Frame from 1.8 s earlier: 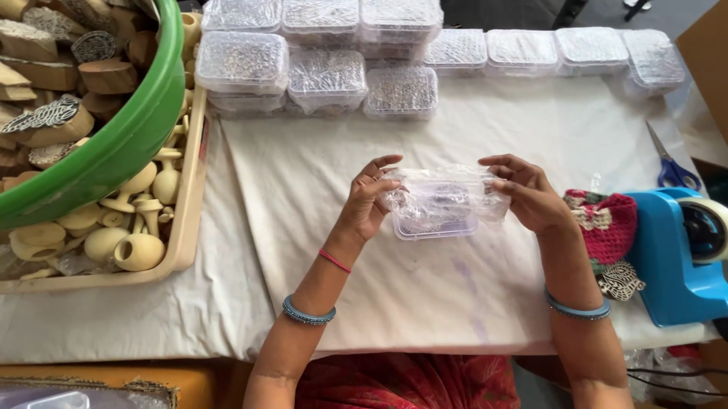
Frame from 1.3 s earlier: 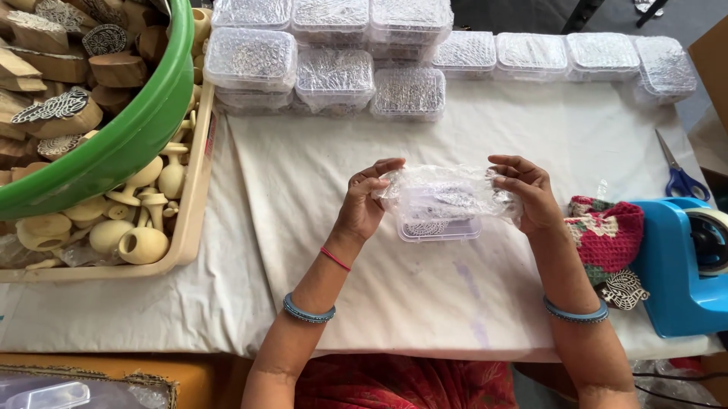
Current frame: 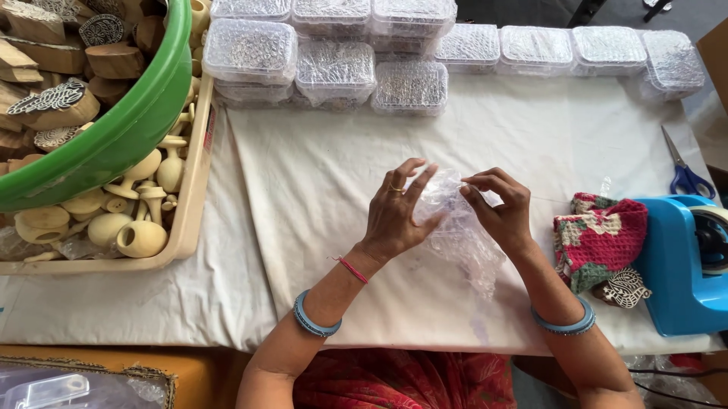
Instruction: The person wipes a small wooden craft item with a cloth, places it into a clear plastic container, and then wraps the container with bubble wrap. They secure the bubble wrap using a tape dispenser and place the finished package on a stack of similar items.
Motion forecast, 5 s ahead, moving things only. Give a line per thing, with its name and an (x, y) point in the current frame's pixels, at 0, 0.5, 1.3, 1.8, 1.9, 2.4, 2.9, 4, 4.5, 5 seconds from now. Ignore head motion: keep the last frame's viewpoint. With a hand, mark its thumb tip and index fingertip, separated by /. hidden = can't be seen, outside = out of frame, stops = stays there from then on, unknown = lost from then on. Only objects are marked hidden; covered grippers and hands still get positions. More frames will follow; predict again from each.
clear bubble wrap sheet: (457, 225) (461, 229) (457, 217) (452, 227) (450, 227) (451, 215) (444, 223) (447, 197) (486, 222) (431, 191)
left hand: (451, 223)/(439, 168) (424, 195)/(417, 200) (416, 182)/(416, 191) (423, 190)/(425, 180) (421, 194)/(428, 186) (409, 185)/(420, 184) (429, 195)/(441, 195) (404, 179)/(416, 166) (464, 278)/(494, 248) (386, 169)/(395, 159)
right hand: (462, 188)/(463, 180) (472, 180)/(477, 183) (475, 183)/(474, 176) (471, 186)/(467, 178) (473, 184)/(469, 174) (482, 175)/(478, 180) (462, 195)/(458, 167) (499, 162)/(492, 164) (499, 171)/(491, 158) (479, 176)/(470, 169)

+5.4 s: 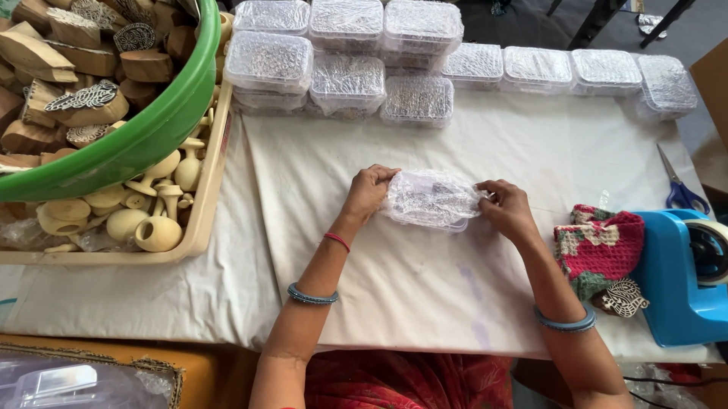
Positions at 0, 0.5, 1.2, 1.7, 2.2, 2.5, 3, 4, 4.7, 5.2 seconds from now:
clear bubble wrap sheet: (432, 198) (421, 204) (418, 213) (414, 213) (403, 212) (399, 210) (414, 211) (424, 205) (422, 206) (431, 198)
clear plastic container with wooden stamps: (431, 203) (431, 203) (431, 203) (431, 203) (412, 220) (410, 213) (423, 207) (423, 207) (421, 207) (431, 195)
left hand: (394, 180)/(403, 172) (382, 178)/(385, 169) (378, 184)/(384, 167) (363, 197)/(355, 186) (367, 213)/(366, 197) (350, 216)/(349, 199) (382, 182)/(380, 178) (373, 171)/(375, 170) (404, 185)/(392, 166) (400, 175)/(399, 162)
right hand: (481, 201)/(476, 185) (460, 231)/(455, 206) (453, 267)/(449, 260) (442, 215)/(440, 191) (426, 213)/(423, 182) (424, 212)/(422, 180) (463, 201)/(458, 191) (469, 180)/(460, 184) (460, 195)/(450, 187) (479, 173)/(443, 177)

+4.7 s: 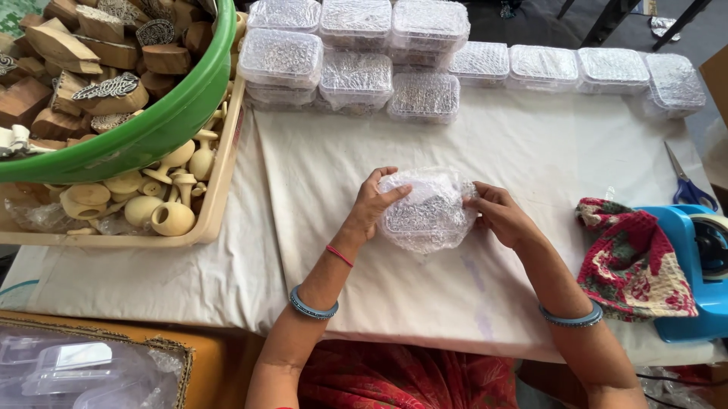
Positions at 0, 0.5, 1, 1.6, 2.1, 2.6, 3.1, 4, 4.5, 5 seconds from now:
clear bubble wrap sheet: (428, 210) (437, 201) (438, 198) (461, 216) (460, 223) (459, 221) (455, 223) (445, 221) (448, 213) (451, 209)
clear plastic container with wooden stamps: (427, 210) (437, 199) (429, 198) (460, 219) (459, 224) (459, 223) (459, 223) (454, 225) (458, 213) (461, 210)
left hand: (410, 188)/(399, 170) (406, 179)/(406, 166) (406, 187)/(406, 161) (434, 237)/(435, 215) (443, 208)/(425, 178) (441, 184)/(433, 168) (447, 178)/(454, 168) (435, 194)/(438, 173) (435, 172)/(441, 169) (418, 195)/(411, 194)
right hand: (466, 200)/(456, 191) (484, 178)/(449, 182) (473, 213)/(466, 197) (518, 181)/(506, 165) (479, 191)/(477, 183) (501, 177)/(497, 167) (460, 210)/(476, 162) (447, 239)/(451, 203) (452, 247)/(460, 183) (454, 239)/(464, 182)

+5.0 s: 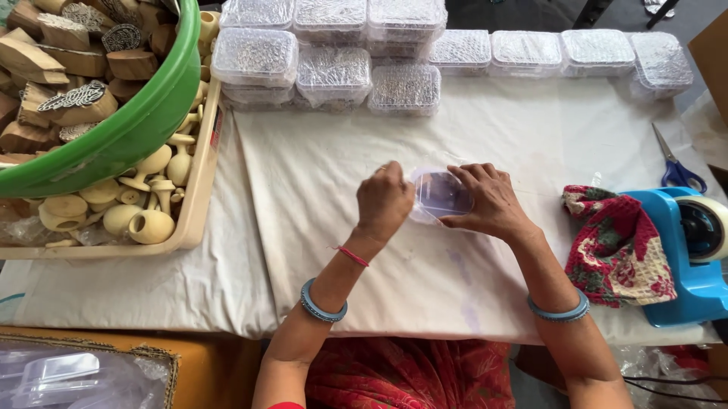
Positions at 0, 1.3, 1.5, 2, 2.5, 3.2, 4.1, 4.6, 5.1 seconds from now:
clear bubble wrap sheet: (438, 195) (438, 195) (440, 195) (444, 195) (454, 202) (448, 200) (463, 198) stops
clear plastic container with wooden stamps: (448, 195) (450, 195) (450, 196) (453, 199) (456, 205) (452, 204) (461, 201) stops
left hand: (405, 183)/(398, 181) (378, 179)/(378, 168) (414, 202)/(414, 187) (434, 201)/(439, 194) (435, 202)/(439, 196) (435, 198)/(443, 176) (446, 223)/(442, 187) (449, 228)/(447, 178) (448, 229)/(446, 186)
right hand: (442, 226)/(450, 167) (435, 224)/(452, 167) (437, 224)/(453, 167) (442, 221)/(455, 167) (442, 163)/(438, 149) (451, 215)/(450, 201) (528, 167)/(534, 165) (488, 192)/(490, 187) (525, 187)/(528, 167)

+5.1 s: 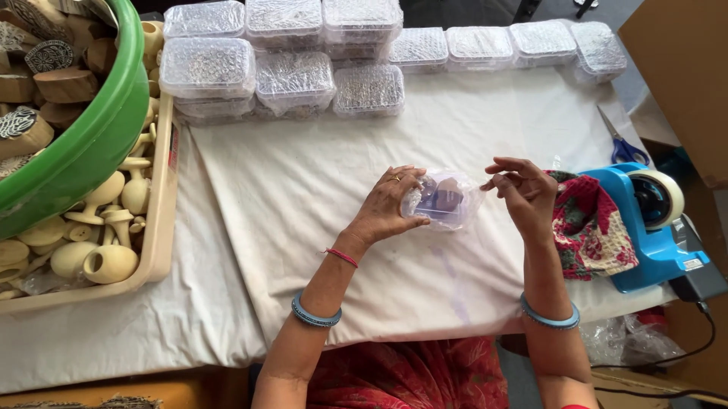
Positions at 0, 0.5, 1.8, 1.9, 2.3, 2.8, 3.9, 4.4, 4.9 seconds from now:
clear bubble wrap sheet: (441, 199) (436, 195) (430, 189) (430, 188) (437, 192) (439, 192) (438, 191) (427, 187) (422, 189)
clear plastic container with wooden stamps: (438, 201) (434, 197) (429, 194) (431, 194) (434, 196) (433, 196) (435, 195) (428, 190) (423, 191)
left hand: (428, 225)/(422, 184) (430, 222)/(423, 175) (433, 219)/(436, 171) (433, 219)/(441, 175) (434, 218)/(439, 185) (435, 218)/(437, 186) (436, 220)/(436, 187) (437, 219)/(408, 146) (431, 215)/(408, 142)
right hand: (496, 177)/(497, 158) (501, 213)/(504, 195) (437, 192)/(437, 184) (442, 191)/(442, 183) (449, 167)/(449, 151) (478, 192)/(477, 176) (453, 191)/(454, 163) (437, 207)/(442, 172) (415, 193)/(435, 158)

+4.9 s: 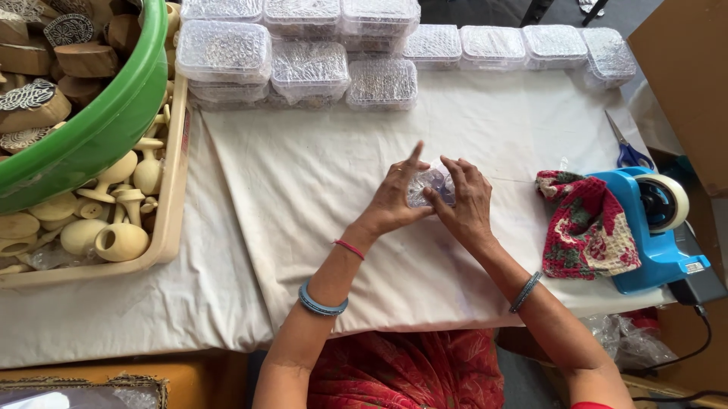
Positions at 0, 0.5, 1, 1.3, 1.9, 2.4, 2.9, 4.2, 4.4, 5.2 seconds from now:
strip of clear tape: hidden hidden hidden hidden hidden hidden (688, 231) (684, 266) (685, 267) (664, 286)
left hand: (438, 214)/(420, 141) (423, 184)/(406, 144) (420, 179)/(421, 166) (423, 194)/(425, 172) (425, 194)/(427, 178) (423, 194)/(424, 177) (422, 194)/(422, 176) (421, 195)/(423, 176) (420, 195)/(422, 175) (414, 191)/(416, 172)
right hand: (424, 191)/(445, 158) (423, 191)/(439, 155) (424, 191)/(435, 158) (425, 192)/(428, 174) (447, 196)/(449, 187) (579, 244)/(581, 238) (700, 250)/(695, 246) (692, 269)/(688, 272) (694, 273)/(690, 276) (666, 289)/(664, 287)

